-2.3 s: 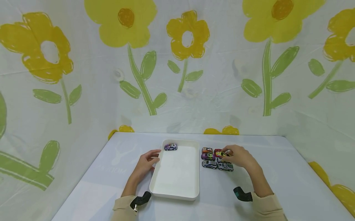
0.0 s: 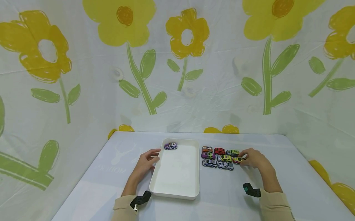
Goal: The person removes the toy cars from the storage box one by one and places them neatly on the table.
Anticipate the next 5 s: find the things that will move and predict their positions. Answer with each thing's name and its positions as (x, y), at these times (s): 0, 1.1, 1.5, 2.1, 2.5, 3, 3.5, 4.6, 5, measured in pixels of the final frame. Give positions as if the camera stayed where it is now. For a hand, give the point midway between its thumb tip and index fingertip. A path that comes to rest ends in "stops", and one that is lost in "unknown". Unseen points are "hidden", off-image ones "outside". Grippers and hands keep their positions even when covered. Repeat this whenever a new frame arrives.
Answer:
purple and white toy car: (171, 146) (171, 146) (171, 146) (171, 146) (171, 146) (171, 146) (171, 146) (170, 153) (172, 155)
right hand: (240, 162) (236, 158) (228, 156) (205, 150) (188, 143) (173, 145) (170, 148) (170, 154) (172, 156)

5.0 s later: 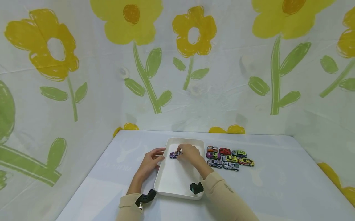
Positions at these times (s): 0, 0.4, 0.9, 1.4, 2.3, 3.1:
purple and white toy car: (176, 155) (179, 153) (197, 154) (230, 158) (249, 166) (248, 167)
right hand: (176, 156) (179, 155) (197, 156) (231, 161) (251, 169) (251, 169)

